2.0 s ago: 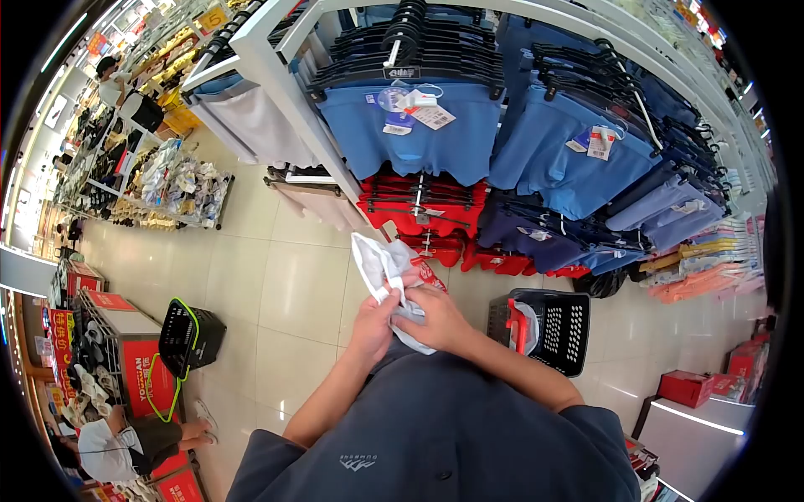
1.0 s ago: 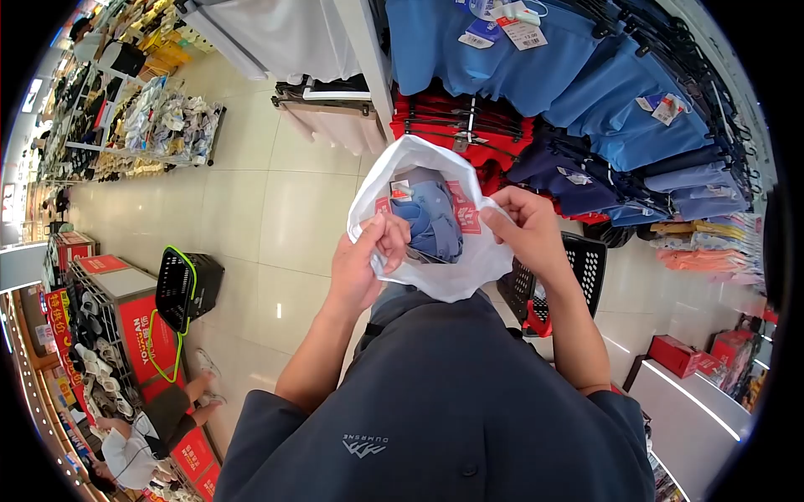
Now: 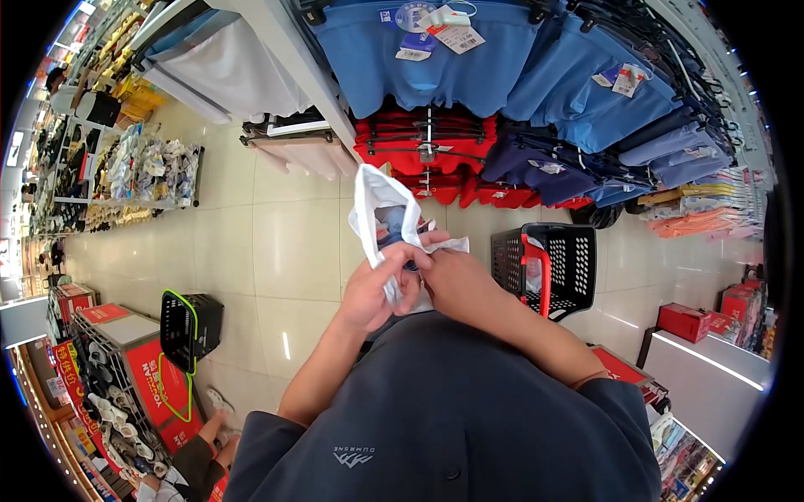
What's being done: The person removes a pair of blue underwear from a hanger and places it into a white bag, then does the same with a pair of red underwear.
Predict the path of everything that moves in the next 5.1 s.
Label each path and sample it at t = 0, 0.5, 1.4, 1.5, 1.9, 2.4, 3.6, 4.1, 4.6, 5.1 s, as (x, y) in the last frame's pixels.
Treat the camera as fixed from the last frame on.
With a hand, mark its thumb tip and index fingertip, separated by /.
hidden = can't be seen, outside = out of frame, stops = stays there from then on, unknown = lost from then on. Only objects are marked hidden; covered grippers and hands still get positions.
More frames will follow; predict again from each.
white bag with red print: (396, 226) (386, 243) (386, 270) (391, 283) (417, 262) (432, 257) (400, 231) (517, 259) (554, 247) (538, 228)
gray-blue underwear: (393, 223) (386, 236) hidden hidden hidden (419, 244) (507, 244) (501, 257) (556, 254) (614, 282)
left hand: (395, 249)/(420, 266) (403, 272)/(423, 283) (414, 287)/(431, 304) (439, 310)/(451, 324) (459, 322)/(465, 337) (419, 273)/(440, 287) (405, 234)/(417, 222) (446, 248)/(447, 226) (491, 235)/(493, 215) (548, 288)/(543, 253)
right hand: (432, 287)/(424, 267) (379, 286)/(376, 268) (396, 295)/(388, 283) (396, 277)/(389, 277) (391, 267)/(385, 253) (417, 251)/(407, 227) (511, 232)/(510, 204) (525, 265)/(549, 219) (549, 296)/(554, 297) (563, 267)/(568, 236)

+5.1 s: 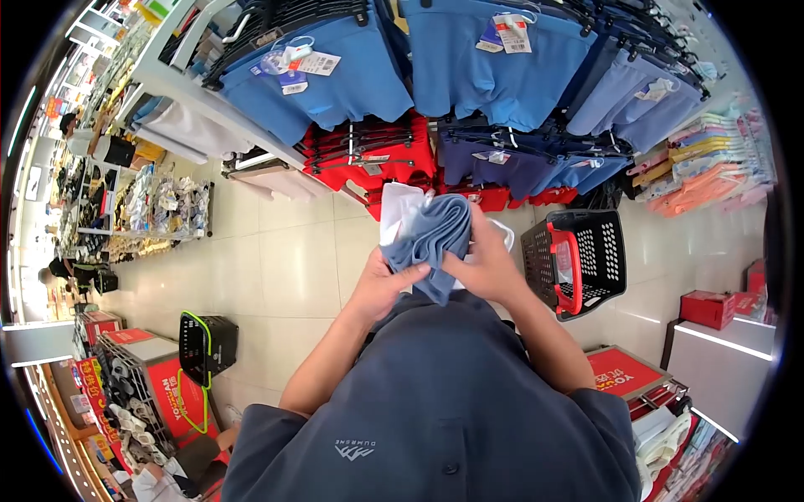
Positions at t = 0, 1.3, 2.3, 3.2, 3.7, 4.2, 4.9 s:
white bag with red print: (404, 207) (423, 222) (428, 186) (457, 211) (413, 177) (391, 174) (416, 164)
gray-blue underwear: (431, 238) (456, 305) (511, 168) (482, 273) (484, 214) (472, 198) (493, 190)
left hand: (424, 266)/(422, 233) (399, 221)/(414, 228) (487, 216)/(451, 173) (488, 285)/(493, 260) (454, 213)/(442, 188) (448, 184)/(450, 186) (479, 186)/(478, 180)
right hand: (444, 243)/(448, 211) (456, 276)/(450, 265) (554, 137)/(540, 113) (493, 251)/(487, 242) (529, 225)/(524, 217) (485, 202)/(484, 203) (502, 199)/(501, 188)

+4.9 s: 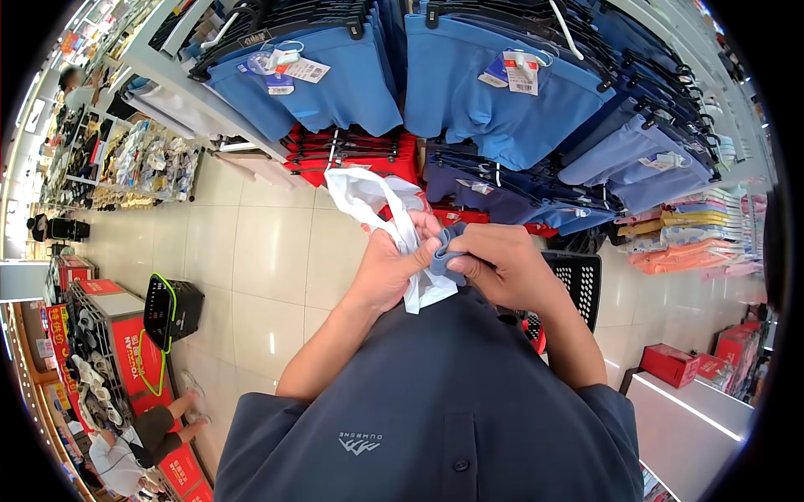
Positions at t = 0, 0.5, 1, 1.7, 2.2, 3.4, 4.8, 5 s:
white bag with red print: (377, 207) (383, 216) (383, 220) (333, 219) (301, 219) (288, 264) (256, 253) (278, 248)
gray-blue underwear: (448, 251) (466, 260) (471, 259) (443, 259) (430, 250) (356, 273) (309, 273) (329, 287)
left hand: (435, 243)/(438, 233) (442, 263)/(443, 249) (447, 259)/(442, 240) (401, 243)/(400, 217) (359, 261)/(364, 227) (329, 289)/(329, 277) (305, 276)/(314, 264) (325, 283)/(331, 269)
right hand: (453, 266)/(456, 252) (460, 260)/(469, 244) (474, 263)/(476, 246) (449, 261)/(453, 244) (433, 235)/(440, 224) (478, 207)/(479, 183) (336, 252)/(340, 235) (305, 268)/(312, 261)

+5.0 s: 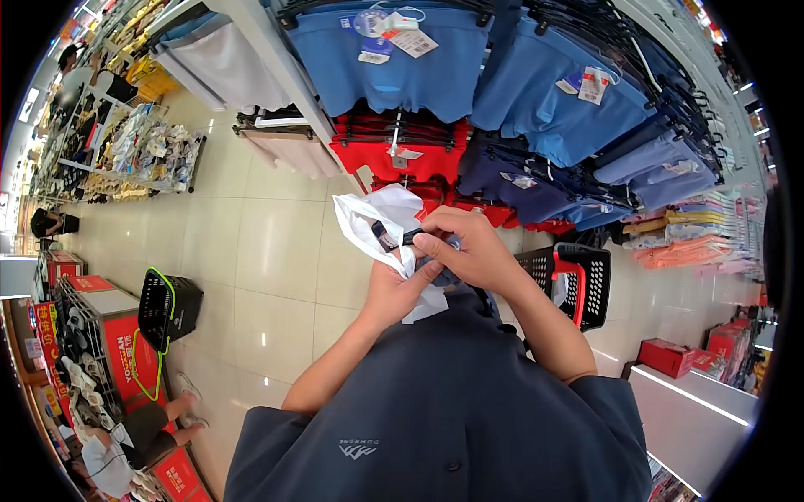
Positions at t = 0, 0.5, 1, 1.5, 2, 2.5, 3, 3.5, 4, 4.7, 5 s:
white bag with red print: (379, 223) (418, 227) (523, 230) (570, 224) (547, 210) (458, 192) (353, 184) (396, 182) (425, 203) (436, 199) (453, 196)
gray-blue underwear: (442, 266) (476, 262) (557, 277) (584, 274) (567, 264) (504, 235) (482, 218) (453, 229) (482, 248) (486, 246) (490, 250)
black clip hanger: (421, 238) (532, 249) (588, 258) (605, 256) (579, 250) (559, 214) (491, 180) (482, 203) (507, 212) (511, 247) (516, 238)
left hand: (440, 261)/(442, 247) (474, 264)/(466, 255) (555, 270)/(545, 264) (583, 263)/(575, 251) (565, 254)/(556, 249) (479, 206)/(473, 198) (378, 182)/(378, 174) (432, 212)/(426, 202) (460, 230)/(460, 228) (479, 233)/(478, 226) (484, 239)/(482, 228)
right hand: (421, 244)/(423, 238) (520, 229)/(510, 234) (573, 255)/(571, 255) (598, 252)/(592, 255) (586, 243)/(580, 248) (545, 259)/(529, 241) (554, 247)/(543, 228) (510, 200)/(518, 170) (500, 199)/(497, 202) (489, 244)/(500, 242) (491, 247)/(491, 236)

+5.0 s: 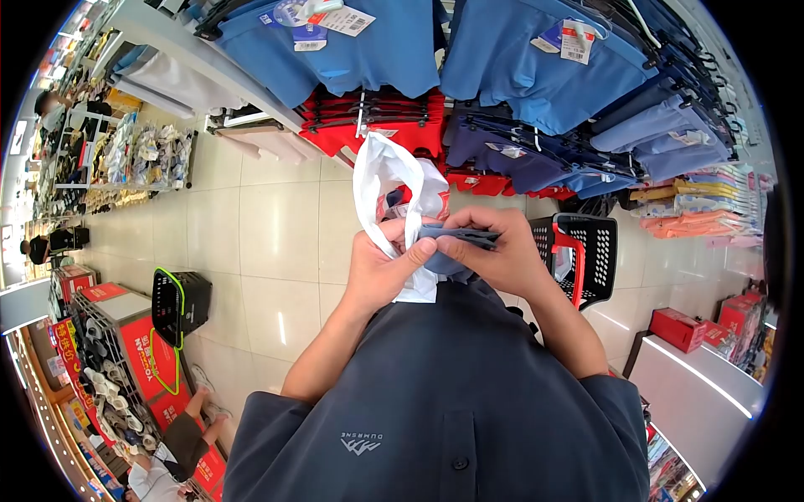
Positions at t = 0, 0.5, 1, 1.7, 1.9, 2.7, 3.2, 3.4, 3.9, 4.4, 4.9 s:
white bag with red print: (397, 192) (388, 185) (400, 185) (411, 179) (438, 181) (538, 187) (550, 199) (519, 190) (334, 192) (290, 236) (321, 266)
gray-blue underwear: (443, 251) (451, 250) (461, 248) (472, 240) (495, 249) (576, 253) (574, 260) (539, 246) (468, 229) (429, 264) (421, 250)
black clip hanger: (475, 236) (485, 243) (496, 243) (512, 211) (523, 215) (581, 235) (612, 267) (596, 230) (470, 189) (416, 199) (409, 269)
left hand: (432, 241)/(436, 225) (436, 244)/(437, 232) (446, 244)/(443, 227) (464, 244)/(459, 229) (487, 246)/(480, 230) (568, 251)/(559, 227) (567, 259)/(556, 242) (523, 227)/(508, 209) (360, 200)/(351, 183) (279, 219)/(281, 205) (414, 285)/(421, 248)
right hand: (443, 248)/(445, 234) (451, 248)/(455, 231) (460, 243)/(464, 226) (517, 215)/(501, 205) (519, 225)/(510, 215) (582, 226)/(580, 232) (588, 244)/(575, 251) (570, 253)/(551, 244) (544, 258)/(538, 246) (513, 239)/(505, 258) (418, 285)/(443, 277)

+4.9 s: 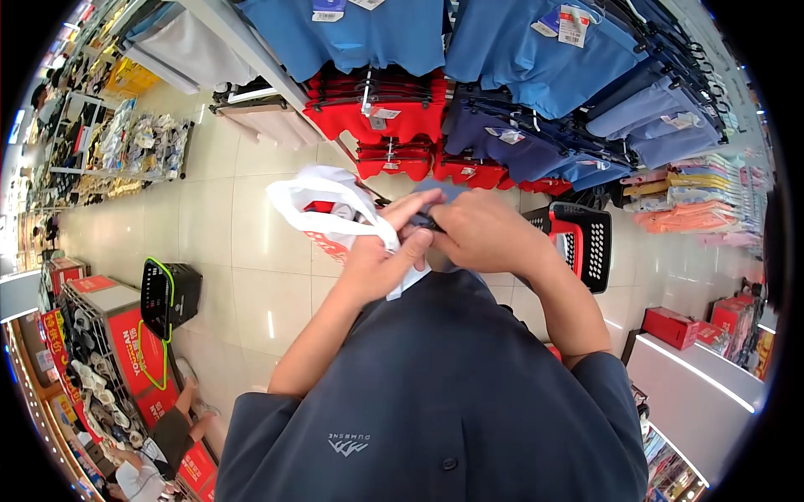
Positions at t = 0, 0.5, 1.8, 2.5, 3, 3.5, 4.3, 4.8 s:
white bag with red print: (330, 213) (466, 211) (437, 169) (425, 168) (431, 176) (449, 164) (397, 178) (414, 175)
gray-blue underwear: (433, 201) (572, 242) (528, 202) (512, 208) (514, 196) (531, 212) (506, 221) (520, 224)
black clip hanger: (421, 221) (539, 229) (507, 214) (490, 215) (504, 216) (512, 208) (504, 210) (517, 206)
left hand: (428, 233)/(434, 199) (534, 226)/(528, 224) (516, 226)/(513, 215) (497, 230)/(497, 214) (513, 219)/(510, 210) (517, 214)/(516, 200) (493, 206)/(498, 197) (504, 204)/(507, 191)
right hand: (430, 238)/(454, 233) (561, 244)/(564, 234) (535, 207)/(525, 187) (522, 197)/(518, 184) (522, 225)/(523, 194) (539, 214)/(539, 200) (526, 223)/(526, 208) (526, 219)/(524, 199)

